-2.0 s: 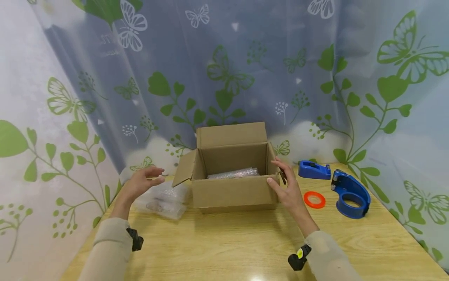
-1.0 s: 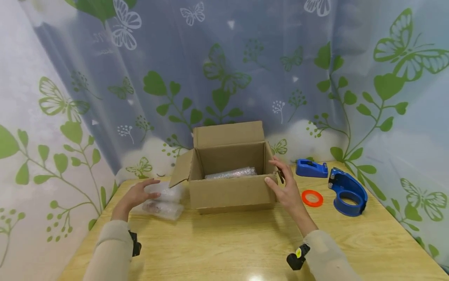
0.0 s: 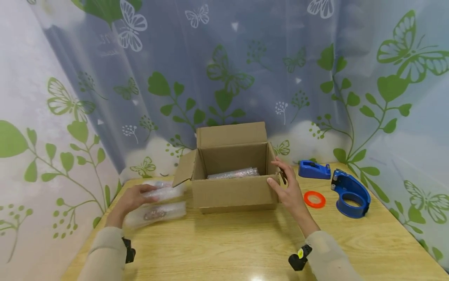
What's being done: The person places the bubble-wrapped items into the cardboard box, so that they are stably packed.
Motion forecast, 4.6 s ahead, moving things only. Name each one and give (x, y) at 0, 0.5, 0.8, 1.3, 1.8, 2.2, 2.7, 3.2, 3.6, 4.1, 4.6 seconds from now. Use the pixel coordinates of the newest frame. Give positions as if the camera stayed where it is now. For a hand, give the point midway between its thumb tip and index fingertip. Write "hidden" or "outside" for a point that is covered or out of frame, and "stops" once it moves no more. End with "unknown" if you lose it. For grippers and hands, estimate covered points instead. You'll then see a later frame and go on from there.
white bubble-wrapped item: (160, 194) (153, 189) (149, 184) (144, 172) (158, 163) (167, 155) (188, 155) (209, 157) (223, 158) (238, 163) (241, 167)
left hand: (162, 190) (155, 186) (150, 181) (147, 172) (157, 162) (166, 156) (186, 155) (205, 157) (220, 158) (234, 161) (238, 166)

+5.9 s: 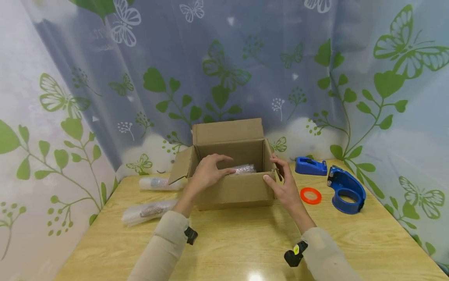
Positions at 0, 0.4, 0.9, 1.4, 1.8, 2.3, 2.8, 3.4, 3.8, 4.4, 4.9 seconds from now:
bubble-wrapped brown item: (152, 212) (152, 212) (152, 212) (152, 212) (152, 212) (152, 212) (152, 212) (154, 209) (155, 204) (144, 189) (139, 179)
left hand: (234, 164) (228, 162) (213, 161) (194, 160) (174, 167) (155, 183) (152, 195) (157, 205) (157, 201) (144, 189) (139, 178)

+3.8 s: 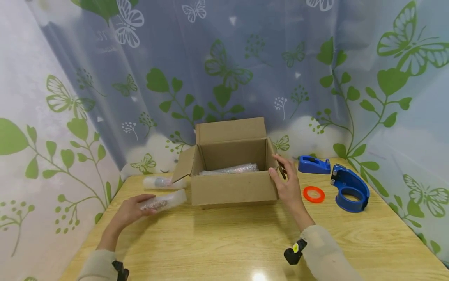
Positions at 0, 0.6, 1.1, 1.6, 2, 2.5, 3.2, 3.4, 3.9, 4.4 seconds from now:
bubble-wrapped brown item: (159, 203) (149, 188) (143, 178) (150, 166) (163, 160) (188, 152) (226, 151) (234, 152) stops
left hand: (160, 200) (148, 188) (143, 177) (149, 167) (159, 160) (182, 153) (219, 152) (226, 154) (231, 154) (231, 154)

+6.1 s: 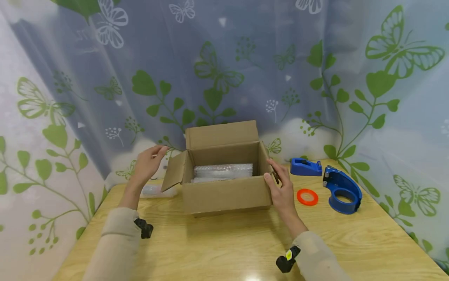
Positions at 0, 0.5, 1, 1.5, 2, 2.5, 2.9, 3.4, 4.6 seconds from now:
bubble-wrapped pink and blue item: (155, 191) (155, 191) (156, 190) (156, 196) (152, 196) (146, 178) (147, 165) (162, 149) (229, 161)
left hand: (172, 147) (162, 164) (157, 185) (157, 193) (156, 193) (147, 178) (147, 166) (159, 152) (220, 159)

